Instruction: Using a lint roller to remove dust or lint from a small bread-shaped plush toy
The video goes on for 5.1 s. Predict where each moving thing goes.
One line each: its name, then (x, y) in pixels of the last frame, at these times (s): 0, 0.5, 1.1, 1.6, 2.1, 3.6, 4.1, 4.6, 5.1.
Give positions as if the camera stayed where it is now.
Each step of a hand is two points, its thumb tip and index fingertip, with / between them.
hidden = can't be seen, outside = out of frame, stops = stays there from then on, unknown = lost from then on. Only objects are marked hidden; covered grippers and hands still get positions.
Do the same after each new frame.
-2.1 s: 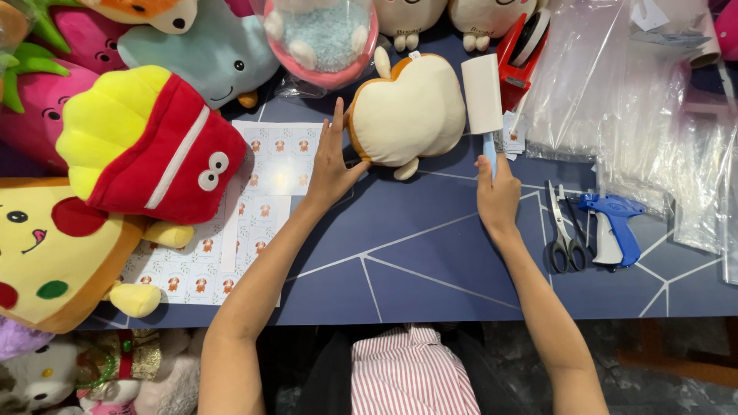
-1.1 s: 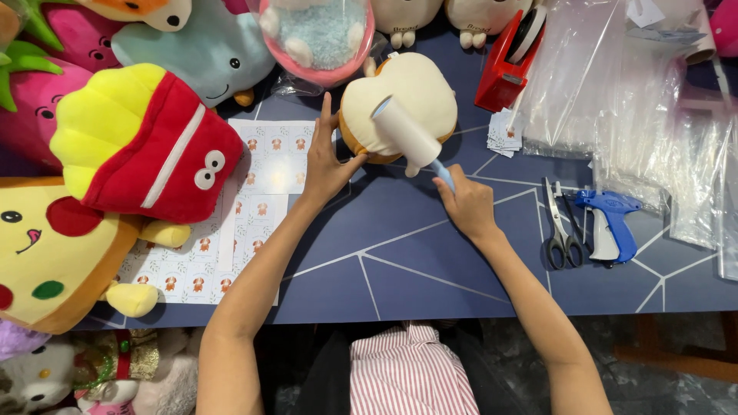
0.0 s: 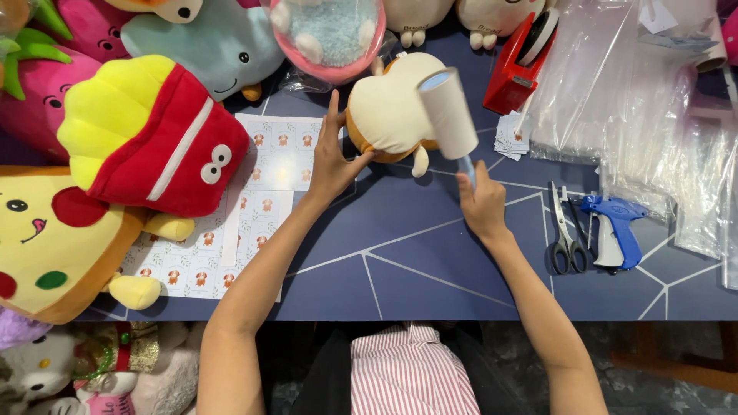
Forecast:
bread-shaped plush toy: (395, 107) (406, 107) (412, 108) (414, 111) (417, 107) (415, 103) (406, 104) (400, 107) (399, 110)
lint roller with blue handle: (451, 122) (486, 107) (496, 104) (455, 119) (436, 131) (495, 106) (478, 110) (444, 136) (448, 129)
left hand: (376, 151)/(333, 93) (377, 151)/(333, 91) (376, 153)/(351, 98) (377, 151)/(361, 106) (370, 145)/(362, 110) (364, 144)/(371, 115) (382, 154)/(369, 117) (376, 149)/(372, 125) (372, 149)/(365, 115)
right hand: (460, 175)/(469, 179) (485, 157)/(480, 176) (492, 156)/(483, 172) (465, 166)/(472, 180) (455, 176)/(464, 189) (494, 158)/(487, 173) (482, 162)/(479, 176) (463, 179)/(470, 186) (461, 175)/(473, 184)

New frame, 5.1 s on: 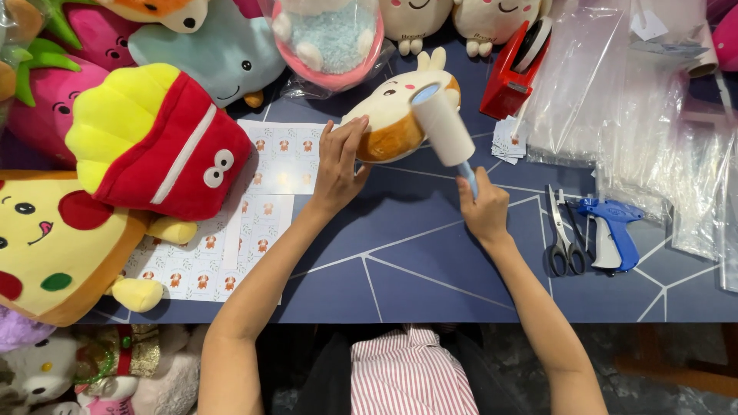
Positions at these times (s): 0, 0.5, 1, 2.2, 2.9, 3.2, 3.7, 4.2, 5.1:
bread-shaped plush toy: (398, 115) (400, 114) (401, 120) (412, 118) (411, 117) (412, 117) (408, 109) (411, 108) (418, 114)
lint roller with blue handle: (446, 134) (443, 138) (458, 129) (487, 110) (485, 113) (486, 110) (480, 112) (482, 113) (465, 121)
left hand: (372, 153)/(364, 120) (373, 152)/(362, 120) (372, 151)/(368, 123) (373, 155)/(366, 124) (371, 154)/(360, 121) (372, 154)/(360, 119) (370, 148)/(353, 112) (371, 150)/(355, 99) (435, 126)/(417, 86)
right hand: (460, 178)/(471, 188) (461, 180)/(467, 189) (471, 178)/(465, 185) (486, 161)/(476, 176) (488, 163)/(477, 180) (489, 158)/(477, 178) (484, 160)/(470, 181) (482, 160)/(467, 180) (478, 175)/(477, 186)

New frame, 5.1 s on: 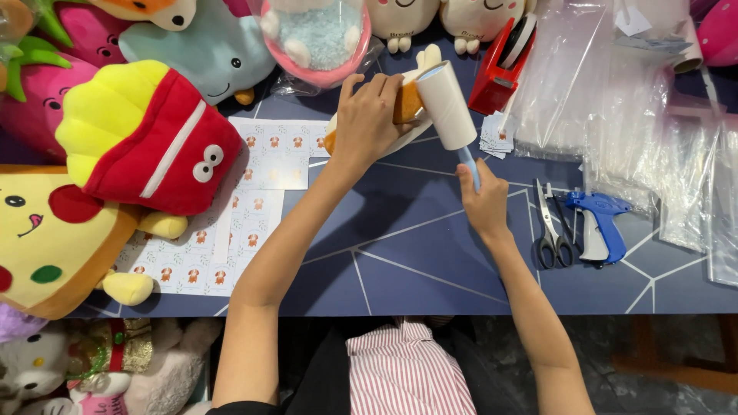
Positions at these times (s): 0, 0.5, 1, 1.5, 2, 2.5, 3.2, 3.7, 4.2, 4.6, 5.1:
bread-shaped plush toy: (401, 108) (391, 103) (386, 100) (388, 102) (384, 104) (381, 104) (393, 110) (392, 113) (384, 113) (378, 112) (376, 114)
lint roller with blue handle: (449, 115) (441, 128) (444, 123) (454, 107) (442, 111) (435, 126) (463, 114) (462, 114) (453, 112) (441, 118) (441, 114)
left hand: (419, 120)/(399, 80) (399, 131)/(382, 92) (390, 130)/(370, 91) (390, 131)/(371, 93) (390, 134)/(372, 95) (389, 133)/(372, 99) (391, 135)/(366, 94) (384, 141)/(358, 102) (375, 141)/(347, 107) stops
right hand: (462, 168)/(462, 179) (458, 171)/(465, 188) (465, 167)/(467, 182) (475, 159)/(485, 180) (464, 166)/(481, 180) (456, 174)/(464, 196) (481, 166)/(484, 192) (470, 166)/(467, 192) (464, 163)/(463, 188) (451, 165)/(449, 189) (462, 172)/(475, 193)

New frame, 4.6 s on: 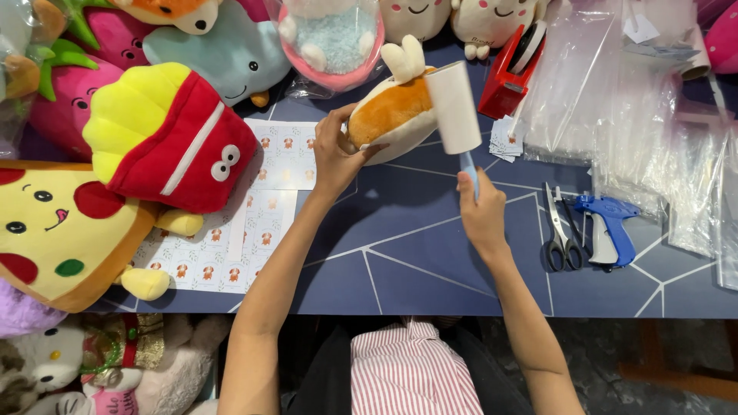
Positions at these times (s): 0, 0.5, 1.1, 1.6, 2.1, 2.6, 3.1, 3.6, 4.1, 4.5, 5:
lint roller with blue handle: (455, 119) (456, 115) (428, 130) (433, 128) (433, 132) (435, 129) (429, 134) (433, 128) (456, 115) (449, 118) (444, 123)
left hand: (388, 142)/(360, 109) (387, 141)/(361, 112) (379, 139)/(355, 109) (378, 141)/(354, 110) (377, 140)/(354, 108) (379, 139)/(355, 107) (389, 137)/(363, 102) (382, 136)/(356, 98) (373, 145)/(337, 80) (414, 143)/(387, 67) (398, 128)/(387, 81)
right hand: (465, 166)/(462, 189) (476, 172)/(488, 193) (452, 182)/(467, 199) (457, 176)/(470, 196) (458, 174)/(465, 197) (459, 173)/(463, 196) (453, 178)/(463, 199) (453, 172)/(456, 196) (465, 170)/(463, 192) (462, 172)/(460, 189) (460, 177)/(459, 188)

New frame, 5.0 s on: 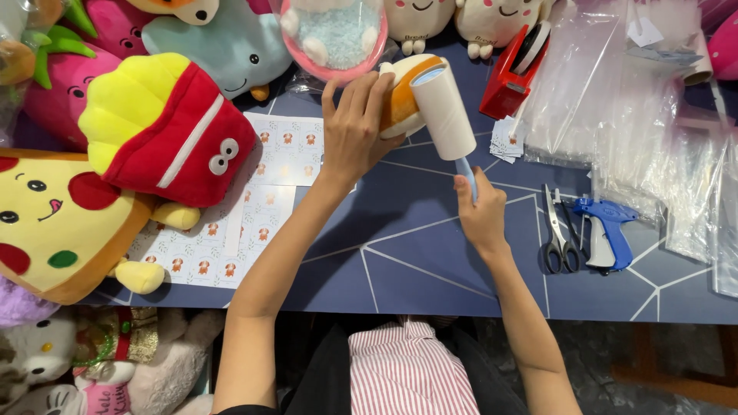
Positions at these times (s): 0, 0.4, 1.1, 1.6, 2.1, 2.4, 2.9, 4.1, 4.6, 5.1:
bread-shaped plush toy: (399, 98) (386, 106) (383, 110) (377, 107) (380, 108) (387, 111) stops
lint roller with blue handle: (445, 123) (433, 134) (427, 141) (428, 139) (432, 136) (443, 128) (449, 123) (447, 122) (433, 135) (446, 122)
left hand: (399, 128)/(389, 79) (386, 133)/(363, 91) (381, 142)/(357, 102) (378, 137)/(364, 102) (376, 139)/(363, 100) (381, 140)/(358, 104) (390, 149)/(356, 104) (388, 147)/(349, 99) stops
right hand: (461, 178)/(459, 189) (450, 178)/(457, 196) (446, 179)/(451, 197) (448, 177)/(457, 198) (451, 176)/(461, 198) (458, 171)/(457, 192) (462, 168)/(456, 189) (452, 172)/(442, 191) (443, 182)/(437, 199) (453, 169)/(449, 191)

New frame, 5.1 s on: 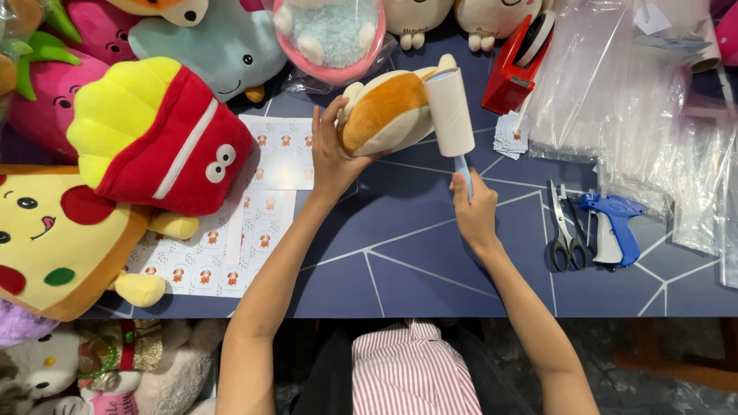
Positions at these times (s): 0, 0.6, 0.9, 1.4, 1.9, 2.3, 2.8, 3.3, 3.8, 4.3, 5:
bread-shaped plush toy: (389, 113) (389, 111) (393, 112) (391, 114) (389, 119) (391, 118) (389, 119) (392, 119) (400, 117) (404, 115) (398, 109)
lint roller with blue handle: (451, 122) (442, 123) (446, 123) (433, 132) (453, 120) (460, 117) (438, 128) (460, 117) (476, 113) (481, 111) (468, 115)
left hand: (390, 149)/(347, 102) (408, 147)/(348, 67) (401, 133)/(372, 89) (393, 141)/(368, 111) (395, 149)/(373, 116) (395, 150)/(374, 115) (397, 148)/(378, 117) (393, 150)/(375, 118) (394, 148)/(369, 118) (397, 148)/(364, 117) (392, 144)/(356, 101)
right hand: (458, 171)/(455, 192) (452, 179)/(452, 189) (456, 172)/(464, 193) (451, 178)/(461, 198) (465, 166)/(465, 189) (468, 165)/(464, 188) (453, 173)/(457, 194) (470, 166)/(467, 186) (478, 164)/(468, 186) (484, 160)/(466, 185) (471, 168)/(460, 189)

